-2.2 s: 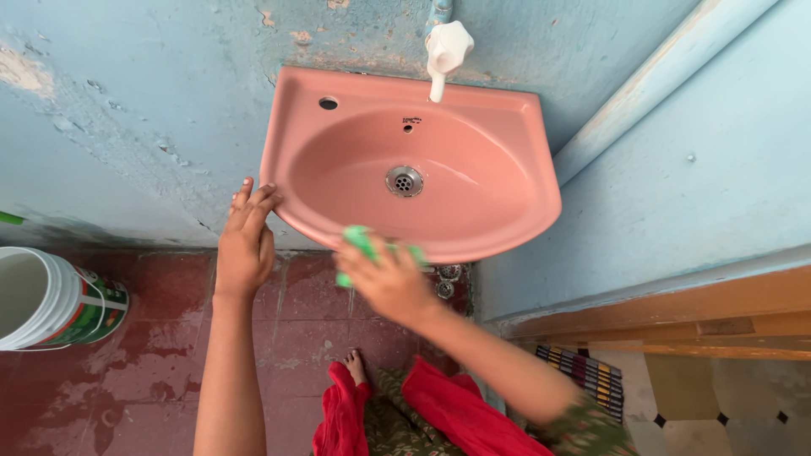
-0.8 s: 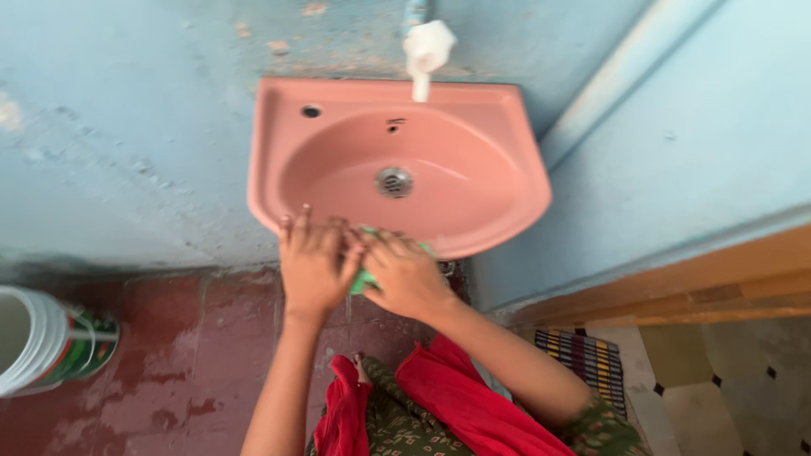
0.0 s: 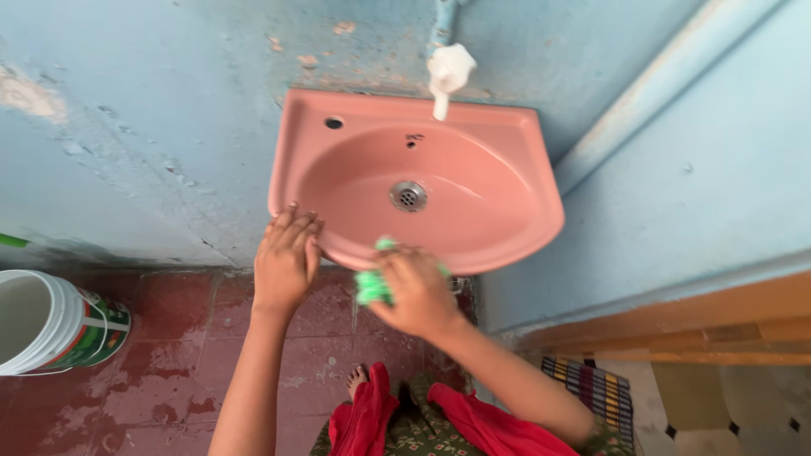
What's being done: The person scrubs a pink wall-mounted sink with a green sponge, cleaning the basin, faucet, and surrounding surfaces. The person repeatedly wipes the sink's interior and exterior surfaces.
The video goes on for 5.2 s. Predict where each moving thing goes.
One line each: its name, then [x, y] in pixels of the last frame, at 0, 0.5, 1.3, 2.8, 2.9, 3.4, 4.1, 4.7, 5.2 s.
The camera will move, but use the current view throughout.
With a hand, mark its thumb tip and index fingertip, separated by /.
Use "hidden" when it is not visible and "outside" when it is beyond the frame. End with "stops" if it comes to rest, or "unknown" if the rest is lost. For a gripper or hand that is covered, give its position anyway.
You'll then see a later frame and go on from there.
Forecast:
green scrubbing sponge: [375, 281] [249, 146] [252, 134] [378, 295] [337, 284] [450, 287] [508, 263] [505, 250] [479, 251]
left hand: [311, 229]/[320, 218] [216, 182]/[215, 160] [220, 183]/[238, 158] [349, 273]/[342, 264] [323, 276]/[309, 253] [292, 286]/[297, 279] [353, 252]/[346, 238] [335, 238]/[328, 237] [357, 248]/[350, 250]
right hand: [372, 292]/[382, 258] [250, 148]/[267, 114] [256, 136]/[272, 103] [386, 300]/[386, 254] [345, 292]/[342, 245] [448, 294]/[440, 271] [500, 251]/[509, 239] [502, 250]/[493, 242] [484, 245]/[489, 253]

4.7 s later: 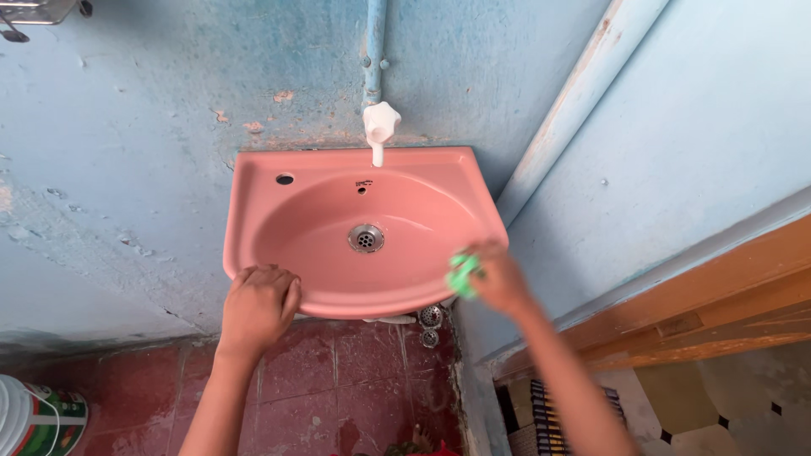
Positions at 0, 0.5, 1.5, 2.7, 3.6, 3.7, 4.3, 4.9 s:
green scrubbing sponge: [463, 274] [441, 278] [340, 279] [452, 239] [411, 276] [352, 285] [414, 273] [338, 155]
left hand: [301, 280]/[295, 280] [324, 286]/[318, 290] [301, 249]/[299, 234] [278, 233]/[280, 226] [250, 240]/[256, 213] [247, 241]/[252, 210] [244, 239]/[248, 208] [232, 229]/[225, 206]
right hand: [460, 274]/[452, 268] [445, 272]/[451, 278] [343, 276]/[339, 274] [454, 239]/[435, 229] [409, 276]/[408, 276] [356, 281]/[349, 283] [408, 271]/[424, 265] [326, 163]/[369, 155]

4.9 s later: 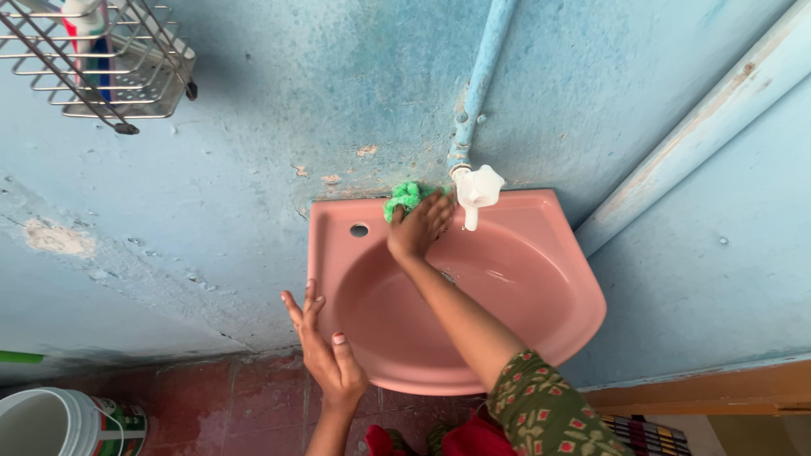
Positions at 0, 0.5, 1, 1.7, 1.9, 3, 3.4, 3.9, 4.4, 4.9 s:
green scrubbing sponge: [405, 199] [350, 242] [376, 240] [542, 271] [502, 216] [300, 268] [318, 388] [541, 328] [446, 382] [378, 357]
left hand: [337, 331]/[323, 298] [347, 324]/[349, 301] [346, 319]/[349, 297] [355, 312]/[356, 299] [351, 312]/[355, 299] [306, 355]/[290, 323] [269, 373]/[277, 343] [390, 341]/[375, 332] [354, 315]/[359, 292] [307, 320]/[309, 290]
right hand: [393, 208]/[438, 197] [354, 257]/[352, 221] [384, 253]/[384, 214] [537, 282]/[568, 246] [495, 225]/[528, 195] [307, 286]/[310, 242] [335, 398]/[318, 339] [541, 330]/[542, 329] [460, 381]/[426, 358] [394, 358]/[399, 354]

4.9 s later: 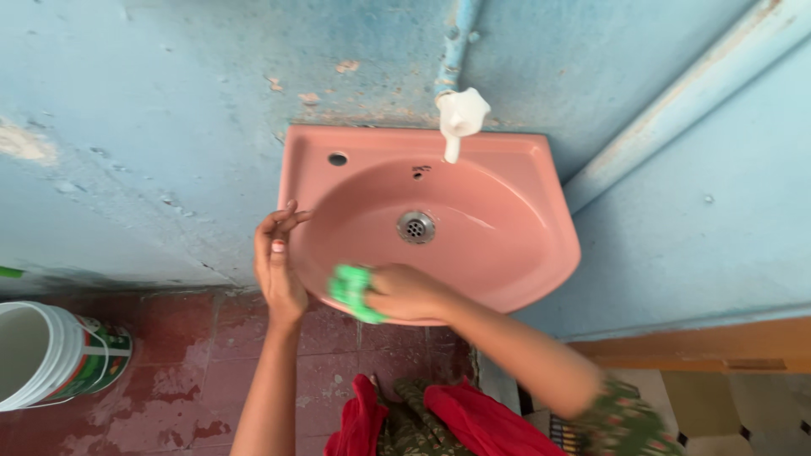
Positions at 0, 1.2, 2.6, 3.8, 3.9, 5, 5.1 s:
green scrubbing sponge: [354, 291] [376, 182] [289, 169] [515, 161] [529, 175] [525, 267] [505, 275]
left hand: [277, 239]/[284, 212] [343, 242]/[341, 240] [317, 236]/[314, 220] [329, 239]/[310, 221] [329, 238]/[309, 220] [345, 237]/[327, 224] [343, 234]/[325, 223]
right hand: [369, 293]/[376, 291] [384, 186]/[393, 147] [303, 176]/[296, 143] [520, 165]/[547, 144] [532, 178]/[556, 162] [533, 268]/[534, 251] [507, 271]/[514, 272]

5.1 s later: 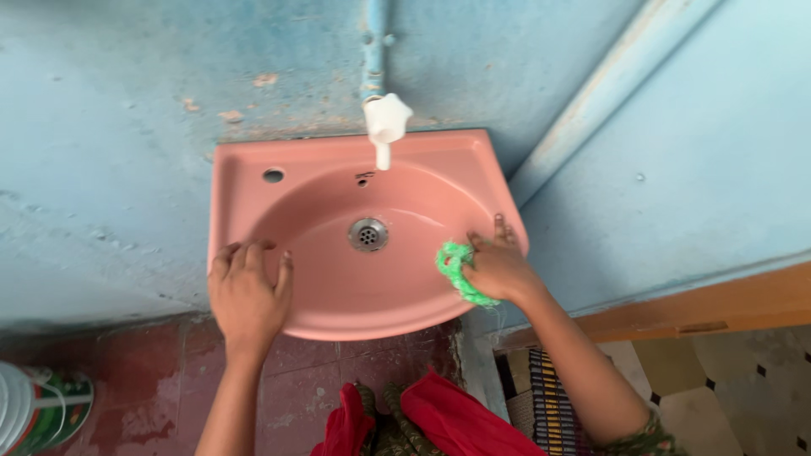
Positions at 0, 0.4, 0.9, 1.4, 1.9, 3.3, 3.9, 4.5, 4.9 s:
green scrubbing sponge: [460, 270] [291, 291] [422, 210] [400, 209] [301, 259] [309, 195] [274, 244] [471, 230] [322, 212]
left hand: [285, 253]/[266, 244] [254, 251]/[253, 241] [259, 251]/[261, 248] [259, 252]/[264, 248] [257, 254]/[262, 253] [228, 271]/[240, 245] [214, 276]/[219, 239] [208, 274]/[223, 243] [220, 262]/[234, 242]
right hand: [461, 266]/[469, 265] [295, 287]/[300, 291] [435, 222]/[416, 214] [417, 225]/[385, 210] [321, 276]/[303, 249] [327, 175]/[313, 187] [262, 263]/[271, 255] [482, 238]/[446, 221] [352, 206]/[314, 211]

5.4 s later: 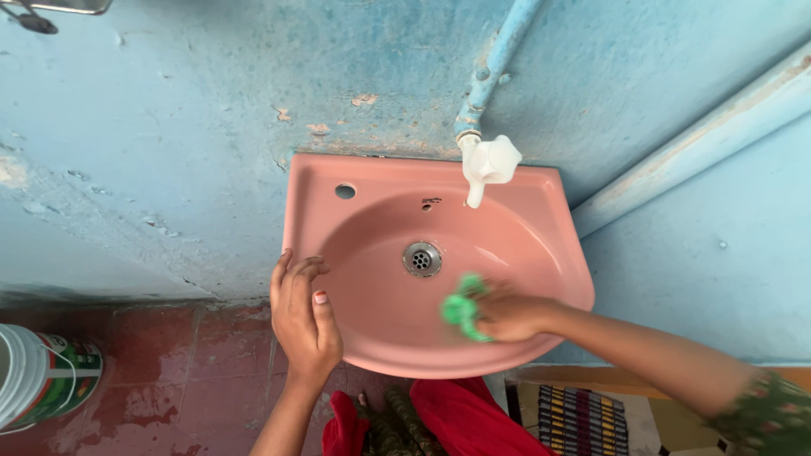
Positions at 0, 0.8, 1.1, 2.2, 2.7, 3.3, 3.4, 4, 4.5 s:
green scrubbing sponge: [465, 309] [424, 260] [366, 275] [345, 256] [489, 334] [354, 223] [312, 239] [319, 219] [360, 197]
left hand: [317, 290]/[324, 269] [322, 288]/[328, 270] [324, 285]/[331, 267] [316, 294]/[326, 265] [332, 286]/[326, 260] [341, 290]/[337, 261] [341, 292]/[334, 262] [350, 298]/[299, 262] [350, 296]/[309, 260]
right hand: [472, 325]/[465, 308] [436, 285]/[425, 254] [393, 294]/[378, 277] [332, 281]/[333, 283] [505, 359]/[487, 337] [382, 246]/[371, 210] [341, 264]/[327, 223] [319, 237]/[308, 199] [362, 216]/[348, 192]

